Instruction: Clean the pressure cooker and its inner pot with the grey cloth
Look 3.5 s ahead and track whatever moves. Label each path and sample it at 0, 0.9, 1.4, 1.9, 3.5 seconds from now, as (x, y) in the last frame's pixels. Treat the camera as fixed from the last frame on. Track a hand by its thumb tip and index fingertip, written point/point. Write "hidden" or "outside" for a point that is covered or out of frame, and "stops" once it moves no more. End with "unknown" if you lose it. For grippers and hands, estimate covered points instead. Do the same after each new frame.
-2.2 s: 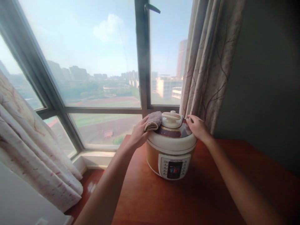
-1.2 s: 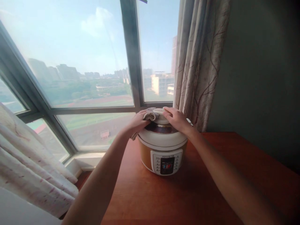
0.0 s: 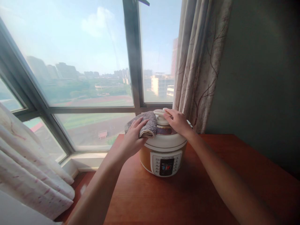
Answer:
grey cloth: (144, 124) (143, 122) (133, 127) (140, 115) (149, 109)
left hand: (146, 136)/(149, 121) (143, 130)/(145, 118) (132, 126)/(134, 124) (148, 112)/(148, 115) (156, 108)/(157, 111)
right hand: (164, 114)/(162, 111) (165, 114)/(163, 110) (165, 114)/(163, 110) (165, 114)/(163, 111) (178, 121)/(175, 114)

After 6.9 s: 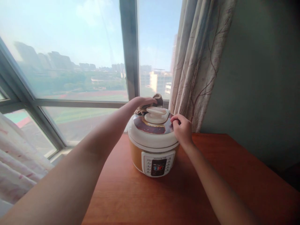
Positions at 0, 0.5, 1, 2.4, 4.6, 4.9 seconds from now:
grey cloth: (150, 104) (139, 109) (156, 113) (139, 114) (122, 143) (132, 134)
left hand: (157, 104)/(154, 107) (146, 109)/(147, 109) (170, 110)/(167, 109) (139, 121)/(146, 118) (123, 154)/(129, 136) (149, 152)/(147, 131)

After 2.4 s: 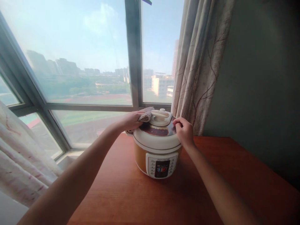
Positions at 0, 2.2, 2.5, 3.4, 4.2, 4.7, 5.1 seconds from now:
grey cloth: (143, 117) (128, 144) (138, 136) (132, 130) (171, 146) (201, 145) (219, 129)
left hand: (143, 124)/(150, 120) (129, 154)/(134, 138) (153, 153)/(152, 133) (134, 132)/(136, 124) (195, 165)/(194, 138) (215, 176)/(218, 146) (135, 137)/(140, 131)

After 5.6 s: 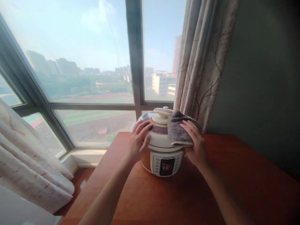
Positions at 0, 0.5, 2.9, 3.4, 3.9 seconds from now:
grey cloth: (181, 129) (189, 120) (195, 137) (195, 136) (196, 134)
right hand: (184, 140)/(179, 125) (186, 119)/(184, 117) (190, 137)/(193, 128) unknown

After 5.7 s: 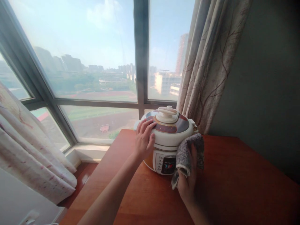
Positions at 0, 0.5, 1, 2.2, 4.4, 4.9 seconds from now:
grey cloth: (189, 156) (193, 150) (189, 162) (190, 160) hidden (155, 167)
left hand: (154, 134)/(157, 124) (154, 134)/(157, 124) (154, 134)/(157, 124) (132, 124)/(137, 121) (134, 126)/(138, 121) (135, 125)/(139, 121)
right hand: (177, 164)/(182, 150) (189, 149)/(191, 143) (186, 158)/(187, 150) (188, 154)/(185, 151) unknown

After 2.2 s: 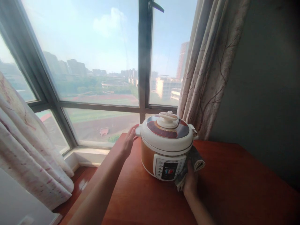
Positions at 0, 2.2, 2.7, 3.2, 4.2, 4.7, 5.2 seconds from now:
grey cloth: (191, 166) hidden (156, 172) (178, 164) (167, 180) (147, 147) (128, 160)

